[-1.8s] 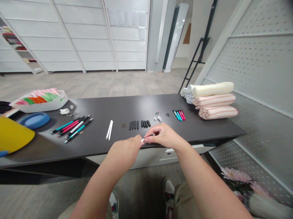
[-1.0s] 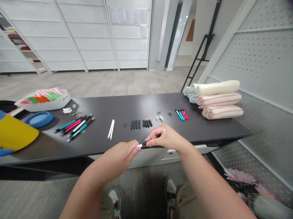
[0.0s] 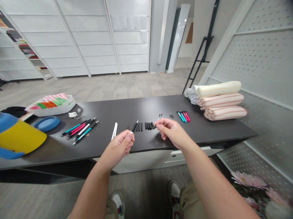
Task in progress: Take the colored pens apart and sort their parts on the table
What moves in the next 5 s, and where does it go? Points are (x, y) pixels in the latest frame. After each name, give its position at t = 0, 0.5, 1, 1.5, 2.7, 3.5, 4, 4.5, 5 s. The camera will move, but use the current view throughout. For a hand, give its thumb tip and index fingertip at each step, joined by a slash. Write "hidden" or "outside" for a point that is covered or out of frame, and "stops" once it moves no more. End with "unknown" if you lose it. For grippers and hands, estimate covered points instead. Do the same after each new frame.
white pen barrel: (131, 132) (132, 132) (133, 132) (133, 132) (141, 140) (138, 139) stops
thin black pen tube: (134, 127) (135, 127) (136, 127) (136, 127) (148, 137) stops
left hand: (133, 133)/(132, 142) (133, 133)/(133, 141) (133, 133)/(134, 142) (133, 133)/(134, 142) (141, 143)/(139, 145) (139, 141)/(137, 144) stops
right hand: (157, 126)/(156, 126) (161, 126)/(160, 123) (157, 128)/(156, 127) (157, 128)/(156, 127) (147, 136)/(149, 138) (147, 135)/(147, 137) (147, 136)/(147, 138) (146, 139)/(147, 139) (146, 139)/(147, 139)

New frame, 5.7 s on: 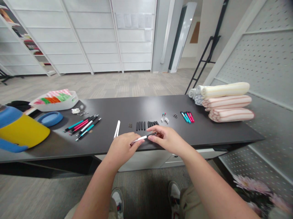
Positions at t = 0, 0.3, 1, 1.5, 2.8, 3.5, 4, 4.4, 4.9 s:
white pen barrel: (141, 139) (140, 139) (139, 137) hidden hidden hidden hidden (131, 135) (132, 136)
thin black pen tube: (151, 134) (150, 134) (154, 130) (155, 126) (143, 128) (143, 126) stops
white pen refill: hidden hidden (146, 134) (135, 123) (133, 123) (133, 123) (134, 123) (139, 130) (142, 131)
left hand: (142, 140)/(140, 144) (142, 140)/(143, 141) (141, 137)/(141, 138) (134, 130)/(134, 131) (133, 127)/(134, 130) (132, 127)/(134, 129) (132, 127)/(134, 129) (138, 131)/(141, 133) (140, 133)/(141, 136)
right hand: (149, 138)/(148, 134) (152, 132)/(152, 134) (156, 128)/(157, 129) (155, 127)/(156, 127) (145, 132)/(142, 130) (145, 133)/(143, 130) (145, 133)/(142, 129) (145, 130)/(145, 126) (152, 124)/(151, 126)

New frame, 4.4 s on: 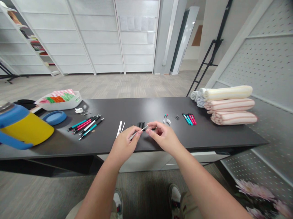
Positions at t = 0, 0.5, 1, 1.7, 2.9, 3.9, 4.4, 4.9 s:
white pen barrel: (133, 136) (134, 136) hidden hidden hidden hidden hidden (114, 124)
white pen refill: (141, 130) (145, 131) (114, 118) (116, 120) (125, 128) (121, 132) stops
left hand: (141, 131)/(143, 133) (142, 134)/(143, 137) (115, 123)/(117, 124) (116, 124)/(119, 125) (108, 124)/(109, 125) (111, 125)/(114, 126) (113, 125)/(115, 127) (115, 123)/(121, 122)
right hand: (147, 131)/(147, 127) (154, 125)/(153, 127) (142, 132)/(140, 132) (135, 128)/(135, 129) (129, 136)/(125, 134) (137, 132)/(134, 131) (135, 133)/(135, 132) (138, 130)/(135, 129)

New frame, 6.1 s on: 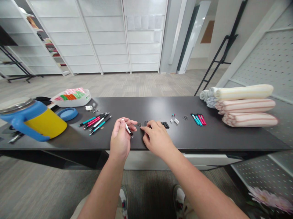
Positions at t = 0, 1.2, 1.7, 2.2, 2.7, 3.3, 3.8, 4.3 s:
white pen barrel: (128, 129) (128, 128) (128, 128) (129, 128) (132, 129) (136, 124) stops
left hand: (124, 120)/(127, 121) (124, 119)/(128, 121) (125, 119)/(128, 121) (125, 120)/(128, 121) (127, 120)/(129, 121) (133, 122)/(134, 119) (133, 122)/(134, 123) (133, 122)/(132, 121)
right hand: (146, 134)/(141, 129) (145, 132)/(143, 128) (143, 132)/(143, 128) (143, 132)/(144, 128) (144, 136)/(139, 133) (145, 132)/(144, 137) stops

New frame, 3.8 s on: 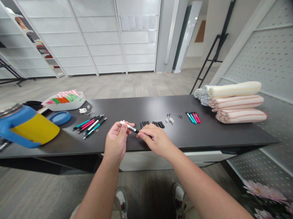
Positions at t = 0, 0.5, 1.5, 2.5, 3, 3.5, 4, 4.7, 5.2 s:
right hand: (139, 134)/(138, 139) (138, 134)/(137, 138) (139, 132)/(138, 132) (140, 131)/(139, 133) (141, 131)/(139, 134) (140, 132)/(138, 134) (140, 131)/(139, 131) (142, 130)/(143, 132) (164, 112)/(164, 113)

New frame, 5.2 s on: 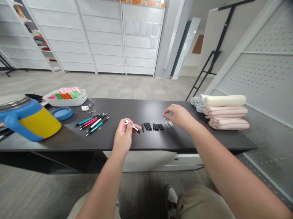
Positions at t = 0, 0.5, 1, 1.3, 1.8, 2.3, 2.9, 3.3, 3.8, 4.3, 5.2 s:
white pen barrel: (134, 128) (134, 127) (134, 127) (134, 127) (137, 126) (155, 127) (158, 122) (173, 120) (161, 130) (183, 125) (180, 124)
left hand: (132, 121)/(132, 124) (133, 121)/(133, 123) (133, 121)/(133, 123) (133, 121)/(133, 123) (136, 121)/(135, 122) (150, 125)/(149, 127) (148, 129)/(150, 126) (152, 128)/(149, 126) (152, 130)/(149, 129) (154, 132)/(152, 134) (151, 131)/(151, 131)
right hand: (165, 115)/(165, 116) (166, 118)/(165, 117) (167, 118)/(166, 117) (167, 118)/(166, 117) (151, 131)/(150, 125) (153, 130)/(152, 126) (160, 121)/(160, 119) (172, 119)/(169, 117) (152, 133)/(150, 132) (177, 126)/(177, 128) (170, 127)/(172, 128)

